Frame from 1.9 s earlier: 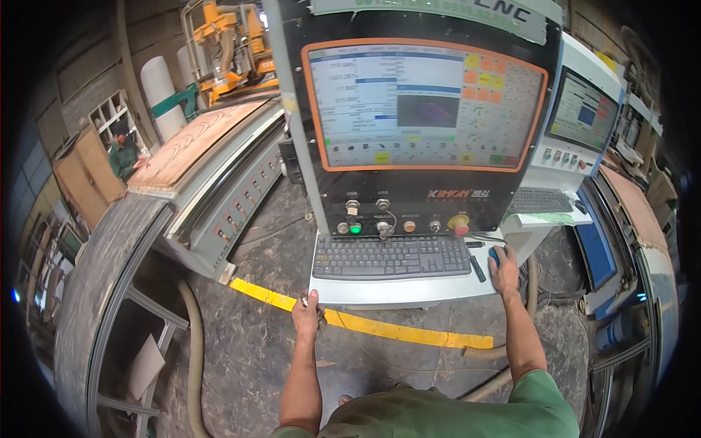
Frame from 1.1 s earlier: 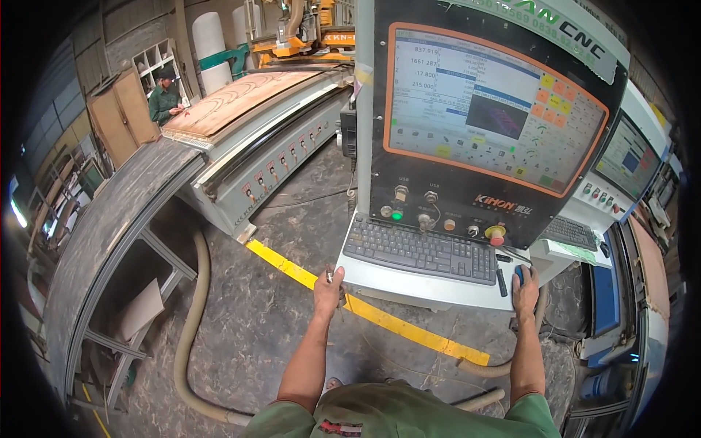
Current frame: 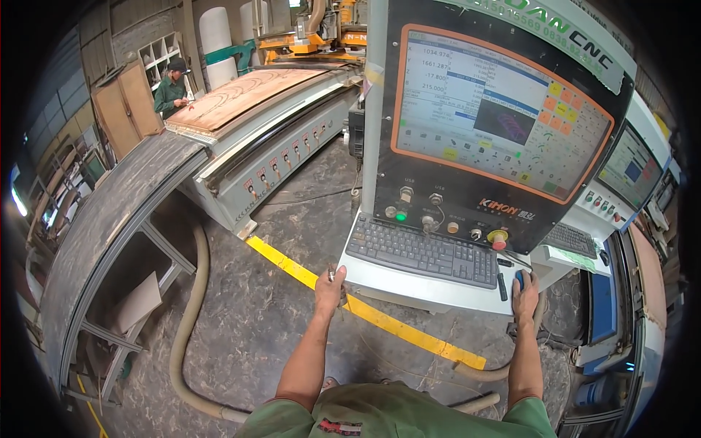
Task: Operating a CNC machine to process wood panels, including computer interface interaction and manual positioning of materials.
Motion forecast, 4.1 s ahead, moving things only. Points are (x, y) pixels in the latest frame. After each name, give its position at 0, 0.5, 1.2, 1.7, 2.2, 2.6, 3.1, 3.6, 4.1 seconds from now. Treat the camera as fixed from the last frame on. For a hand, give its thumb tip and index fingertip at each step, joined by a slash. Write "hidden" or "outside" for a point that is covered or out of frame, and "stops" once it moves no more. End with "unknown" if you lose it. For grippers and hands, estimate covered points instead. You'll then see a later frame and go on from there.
metal tool holder with router bit: (336, 285) (336, 284) (337, 285) (335, 282) (240, 294) (245, 233) (280, 140) (324, 98) (300, 72)
left hand: (344, 268)/(344, 272) (345, 268)/(344, 270) (345, 269)/(344, 272) (346, 268)/(344, 277) (246, 281)/(252, 290) (244, 225)/(249, 229) (279, 138)/(282, 142) (326, 100)/(328, 104) (301, 77)/(297, 77)
right hand: (517, 282)/(524, 271) (518, 282)/(525, 271) (518, 283)/(525, 271) (518, 282)/(526, 269) (448, 382)/(446, 383) (307, 273)/(311, 273) (278, 151)/(285, 150) (323, 102)/(324, 105) (345, 73)/(347, 74)

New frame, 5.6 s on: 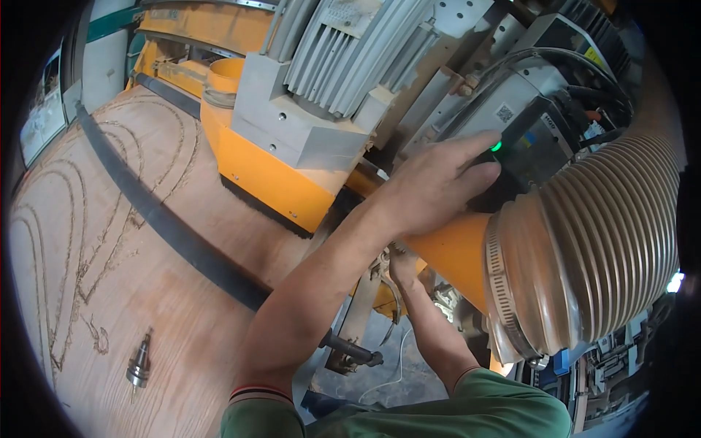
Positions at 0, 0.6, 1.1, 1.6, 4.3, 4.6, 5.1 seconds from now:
left hand: (491, 175)/(498, 138) (486, 172)/(485, 153) (490, 161)/(499, 132) (493, 160)/(501, 140) outside unknown
right hand: (391, 243)/(400, 232) (388, 231)/(390, 217) (391, 231)/(402, 222) (394, 231)/(397, 224) outside unknown

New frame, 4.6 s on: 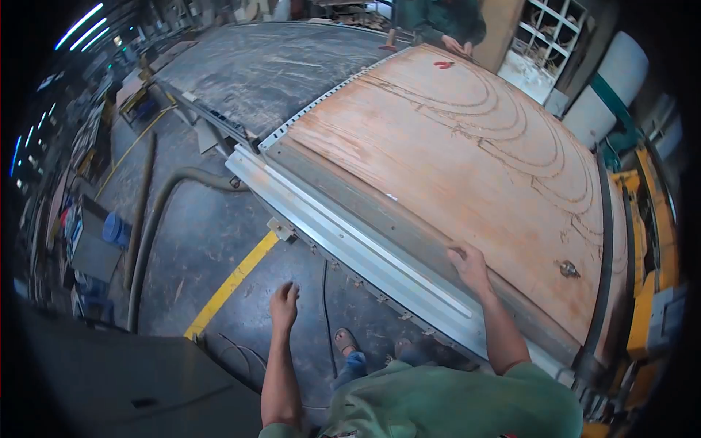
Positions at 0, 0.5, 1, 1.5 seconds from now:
left hand: (293, 289)/(291, 283) (336, 79)/(337, 70) (379, 58)/(380, 56) (376, 57)/(377, 55)
right hand: (450, 253)/(451, 247) (431, 194)/(439, 183) stops

